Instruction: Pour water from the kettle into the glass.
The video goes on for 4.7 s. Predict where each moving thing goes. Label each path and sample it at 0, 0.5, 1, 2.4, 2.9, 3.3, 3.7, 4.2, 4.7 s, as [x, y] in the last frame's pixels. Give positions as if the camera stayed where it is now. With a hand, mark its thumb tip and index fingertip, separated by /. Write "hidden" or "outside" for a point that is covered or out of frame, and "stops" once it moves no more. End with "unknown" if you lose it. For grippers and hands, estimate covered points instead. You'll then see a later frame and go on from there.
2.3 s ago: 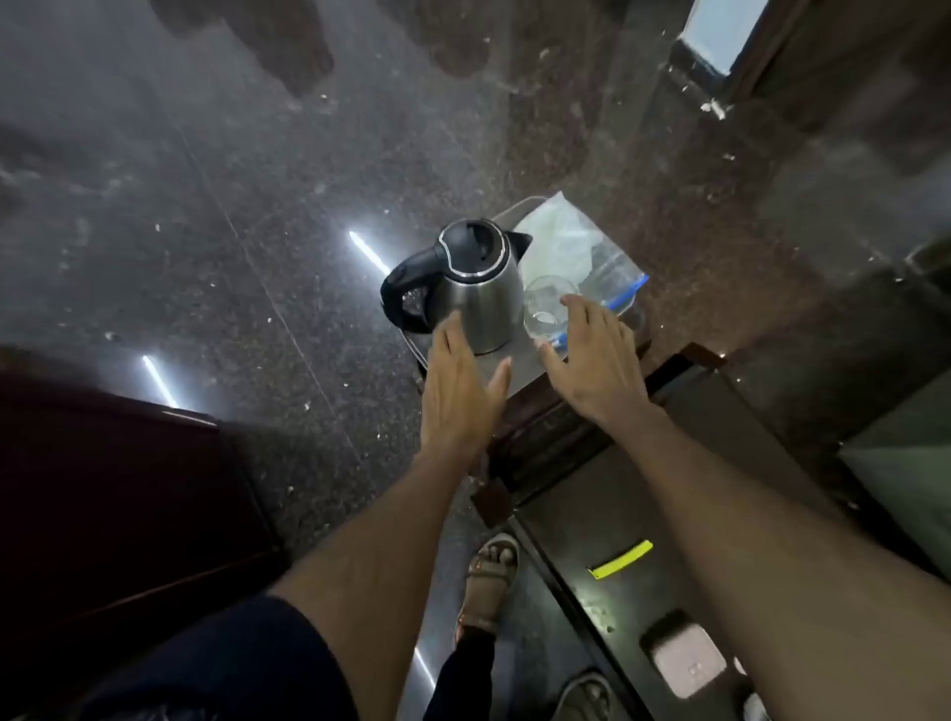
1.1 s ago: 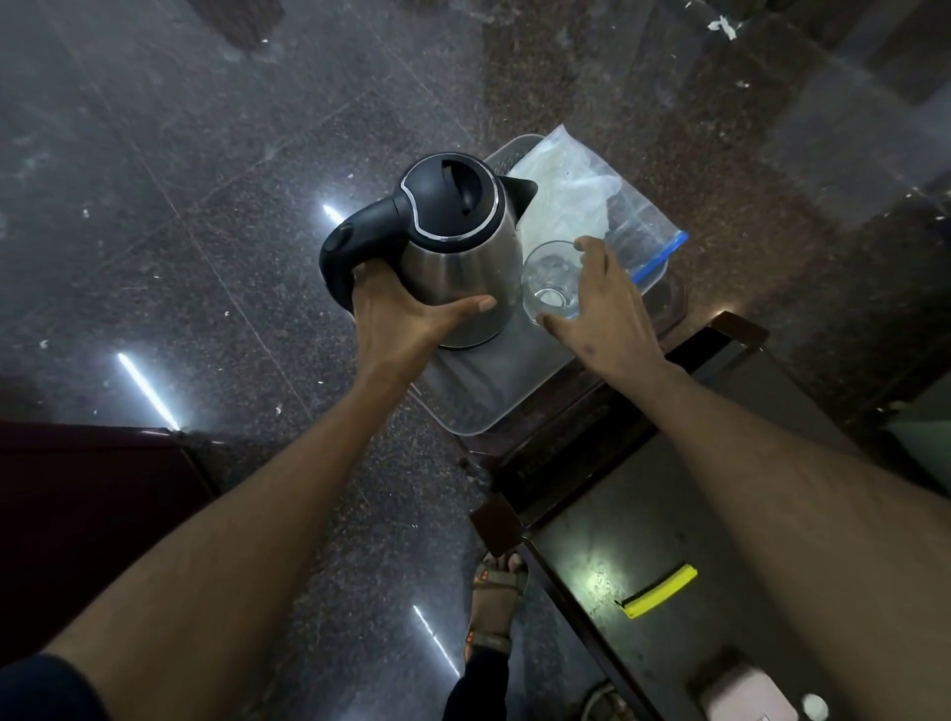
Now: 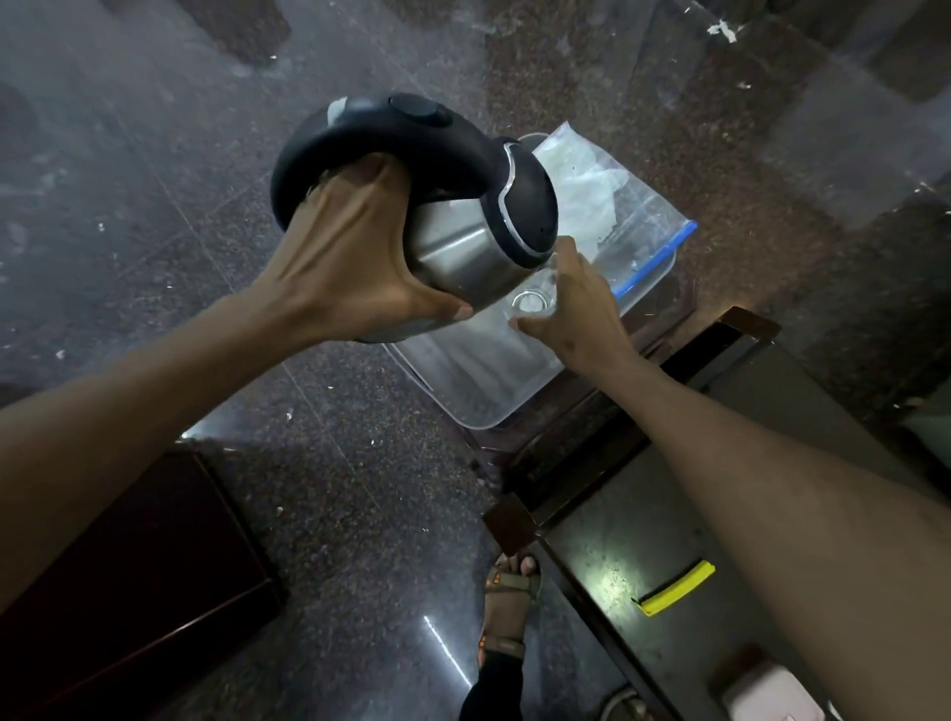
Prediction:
steel electric kettle with black handle: [431, 223] [398, 208] [408, 215] [383, 216] [379, 211] [381, 209] [380, 214] [379, 214] [412, 189]
clear drinking glass: [533, 294] [506, 301] [507, 304] [508, 296] [509, 295] [508, 294] [509, 296] [511, 295] [544, 268]
left hand: [469, 298]/[419, 187] [445, 289]/[406, 160] [455, 299]/[424, 166] [418, 298]/[395, 187] [416, 294]/[398, 178] [412, 296]/[394, 188] [410, 300]/[395, 194] [412, 292]/[393, 180] [453, 286]/[403, 159]
right hand: [510, 321]/[543, 255] [488, 330]/[518, 262] [489, 329]/[518, 261] [488, 331]/[519, 265] [490, 331]/[520, 267] [490, 332]/[521, 264] [488, 331]/[521, 264] [489, 331]/[521, 266] [513, 298]/[560, 224]

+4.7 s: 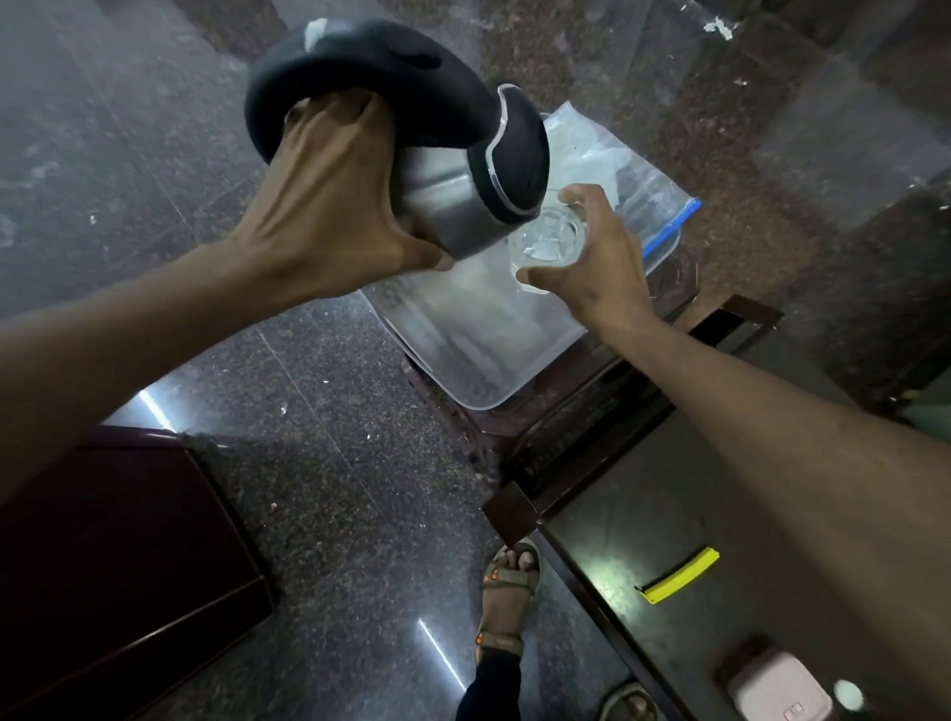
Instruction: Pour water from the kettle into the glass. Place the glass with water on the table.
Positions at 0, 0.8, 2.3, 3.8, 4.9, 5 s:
steel electric kettle with black handle: [413, 156] [446, 230] [407, 233] stops
clear drinking glass: [547, 244] [579, 261] outside outside hidden hidden
left hand: [456, 252]/[404, 120] [504, 262]/[409, 222] outside outside [639, 290]/[638, 202] [624, 268]/[615, 186]
right hand: [515, 274]/[563, 199] [553, 300]/[599, 229] outside outside [723, 314]/[804, 230] [675, 284]/[745, 202]

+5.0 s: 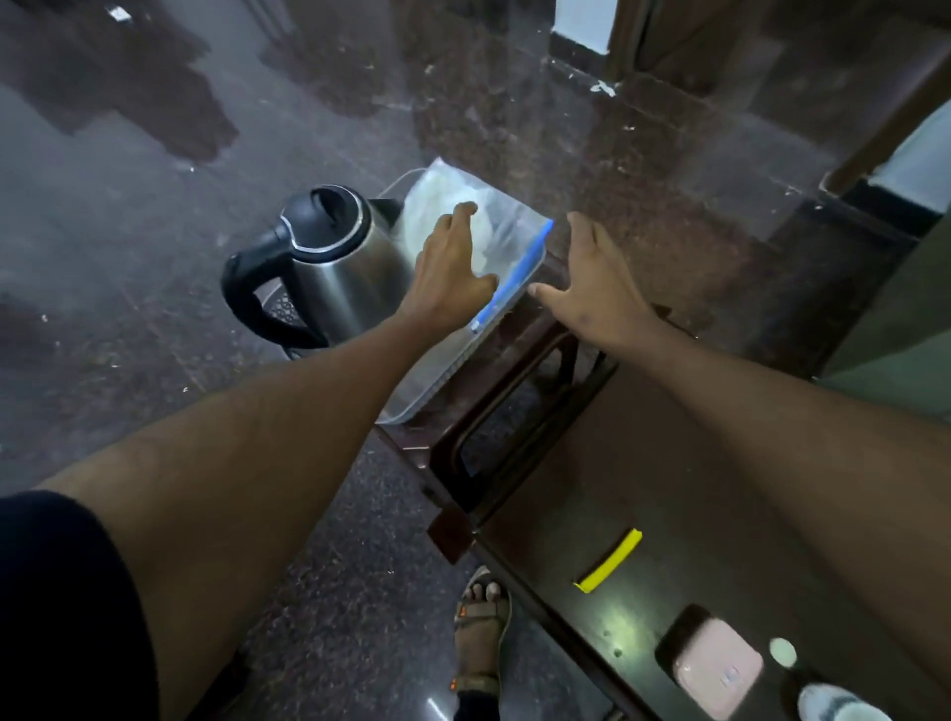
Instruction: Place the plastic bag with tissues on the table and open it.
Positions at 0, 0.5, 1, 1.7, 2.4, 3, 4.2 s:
clear zip bag with blue seal: [483, 230] [479, 253] [480, 252] [665, 229] [728, 451] [712, 466] [703, 456]
left hand: [491, 280]/[472, 215] [492, 227]/[476, 147] [453, 216]/[457, 172] [671, 133]/[657, 145] [745, 398]/[735, 371] [707, 446]/[696, 389] [776, 522]/[759, 510]
right hand: [531, 286]/[574, 214] [503, 228]/[541, 176] [515, 222]/[520, 213] [704, 206]/[716, 217] [800, 472]/[791, 470] [773, 501]/[815, 478] [815, 590]/[819, 552]

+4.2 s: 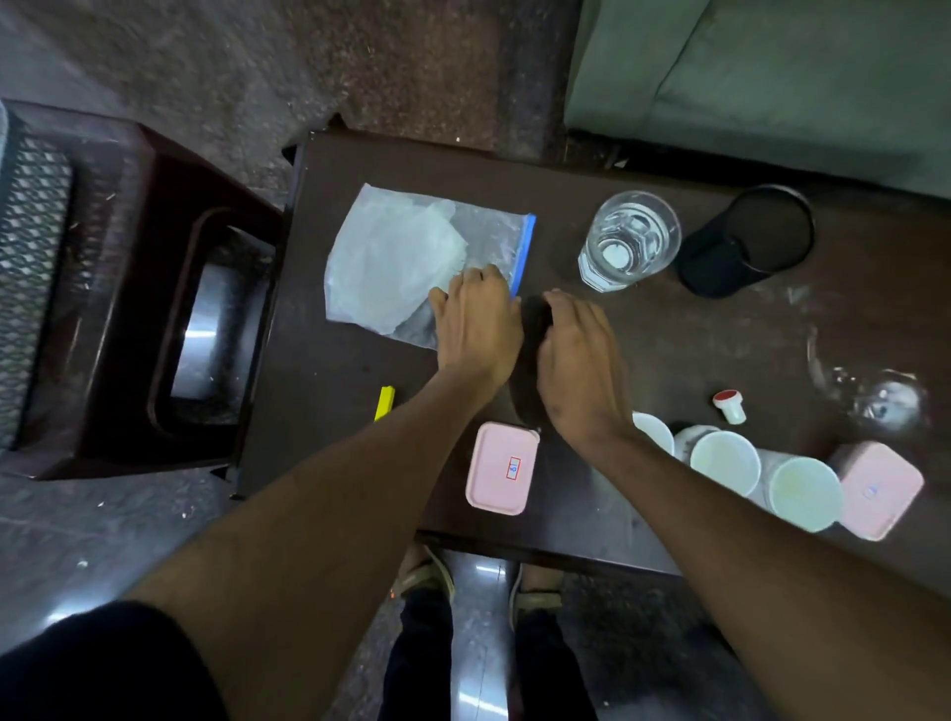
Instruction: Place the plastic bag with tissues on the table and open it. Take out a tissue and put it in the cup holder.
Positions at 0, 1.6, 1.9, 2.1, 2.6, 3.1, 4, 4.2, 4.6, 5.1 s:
clear zip bag with blue seal: [428, 265] [435, 262] [426, 260] [423, 258] [416, 255] [406, 277] [436, 264] stops
white paper tissue: hidden hidden hidden [434, 251] [453, 257] [455, 290] [729, 121] [832, 131] [813, 199] [773, 198]
left hand: [506, 292]/[493, 288] [364, 225]/[353, 220] [343, 253]/[337, 241] [343, 259]/[338, 243] [324, 256]/[326, 241] [301, 267]/[303, 251] [683, 134]/[688, 113] [780, 134]/[779, 129] [806, 195]/[810, 180] [778, 229]/[790, 204]
right hand: [557, 337]/[553, 296] [499, 265]/[493, 266] [445, 253]/[462, 249] [440, 259]/[448, 253] [466, 231]/[459, 242] [488, 284]/[496, 288] [846, 116]/[849, 105] outside [940, 199]/[939, 178] [822, 227]/[839, 202]

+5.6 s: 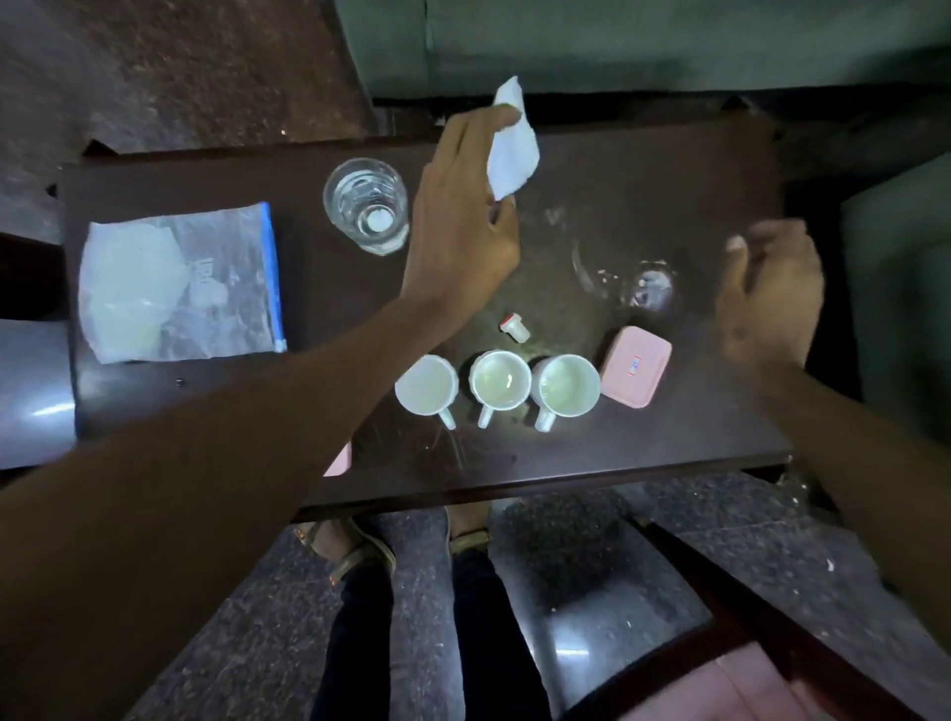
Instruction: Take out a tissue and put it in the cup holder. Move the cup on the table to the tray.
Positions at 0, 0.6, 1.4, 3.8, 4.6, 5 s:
white mug: [426, 385] [426, 385] [430, 383] outside stops
white mug: [501, 381] [501, 381] [491, 382] outside stops
left hand: [495, 214]/[506, 131] [608, 344]/[622, 297] [410, 436]/[430, 352] outside [205, 358]/[192, 262] [459, 436]/[460, 342]
right hand: [743, 243]/[755, 239] [692, 375]/[710, 341] [514, 426]/[495, 350] outside [358, 339]/[324, 252] [607, 424]/[599, 339]

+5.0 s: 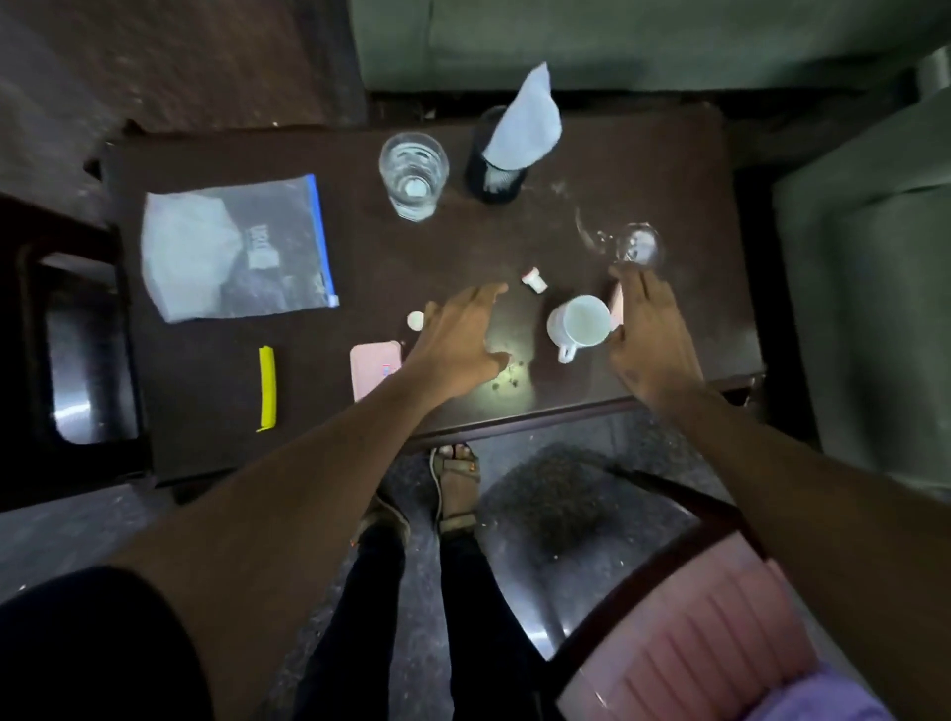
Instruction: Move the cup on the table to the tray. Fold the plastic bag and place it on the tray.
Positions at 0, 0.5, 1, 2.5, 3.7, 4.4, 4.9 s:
clear zip bag with blue seal: [238, 250] [238, 250] [238, 250] [238, 250] [238, 250] [216, 261] [230, 280]
white mug: [582, 323] [587, 322] [525, 267] outside outside stops
left hand: [509, 359]/[505, 283] [561, 344]/[579, 293] [499, 303]/[512, 232] outside [231, 348]/[217, 278] [161, 292]/[100, 263] [174, 307]/[112, 285]
right hand: [627, 340]/[617, 273] [590, 356]/[605, 300] [532, 300]/[533, 242] outside [312, 318]/[300, 283] [191, 292]/[148, 257] [204, 267]/[167, 228]

